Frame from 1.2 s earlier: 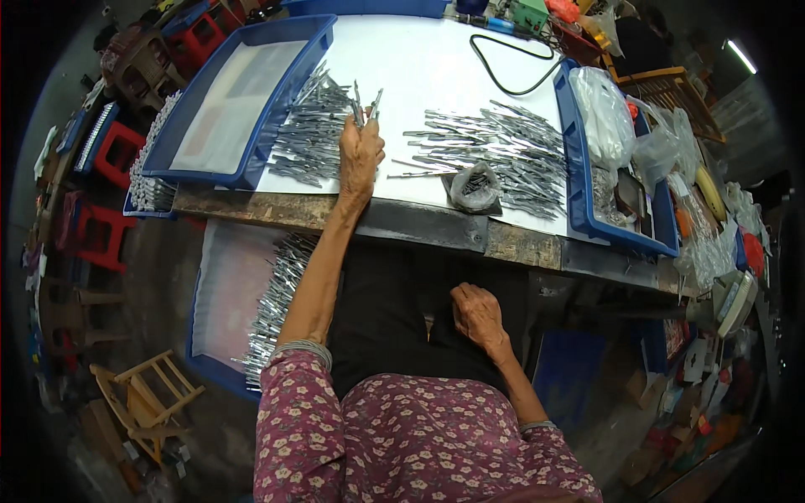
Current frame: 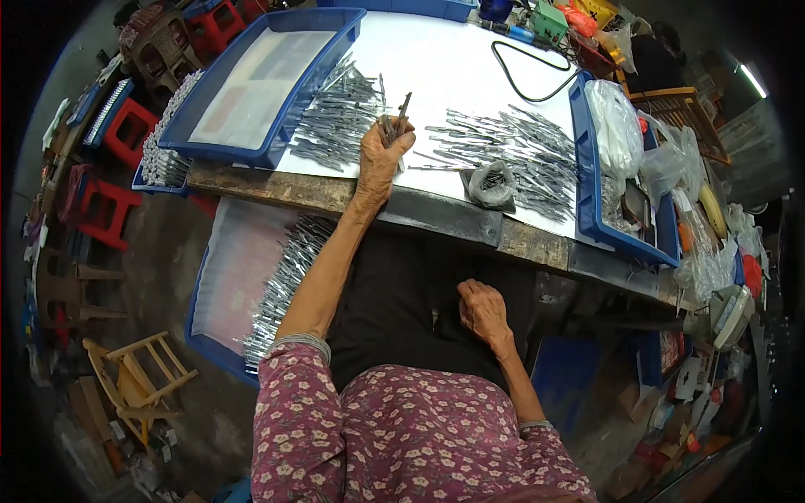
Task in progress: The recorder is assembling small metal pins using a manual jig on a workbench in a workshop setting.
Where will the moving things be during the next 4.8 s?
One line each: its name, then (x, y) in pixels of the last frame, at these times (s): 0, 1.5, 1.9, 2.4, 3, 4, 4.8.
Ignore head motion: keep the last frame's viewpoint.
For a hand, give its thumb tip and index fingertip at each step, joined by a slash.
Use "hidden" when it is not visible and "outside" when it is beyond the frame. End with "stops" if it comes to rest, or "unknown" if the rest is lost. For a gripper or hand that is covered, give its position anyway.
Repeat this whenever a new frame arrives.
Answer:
bundle of thin metal rods: (394, 123) (406, 164) (418, 187) (457, 268) (447, 274) (444, 283) (458, 175)
left hand: (414, 135)/(407, 127) (410, 137)/(418, 143) (431, 170)/(434, 172) (473, 265)/(471, 262) (457, 253)/(462, 257) (451, 262)/(456, 258) (477, 180)/(476, 166)
right hand: (466, 302)/(465, 295) (456, 304)/(458, 298) (456, 295)/(457, 289) (503, 261)/(495, 239) (470, 349)/(467, 317) (488, 186)/(494, 184) (509, 184)/(508, 186)

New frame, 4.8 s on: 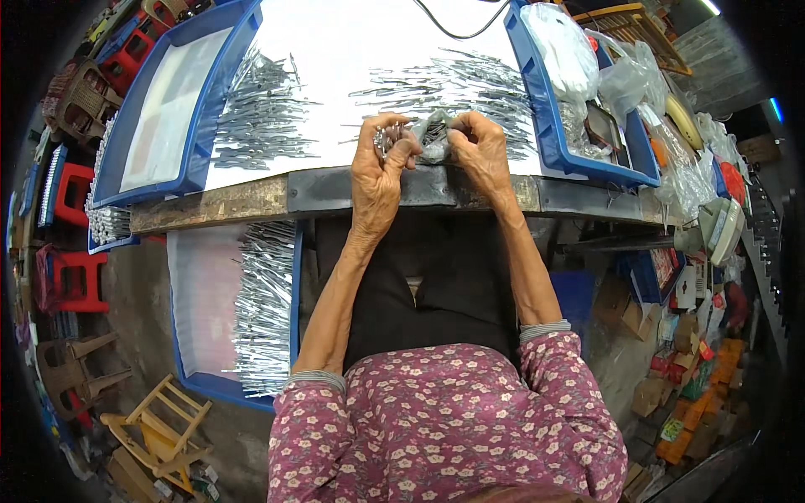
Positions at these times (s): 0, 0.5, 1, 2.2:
left hand: (411, 138)/(407, 123) (411, 140)/(408, 127) (414, 142)/(412, 132) (418, 144)/(420, 144)
right hand: (453, 132)/(454, 134) (457, 133)/(457, 133) (460, 120)/(458, 120) (442, 98)/(439, 101)

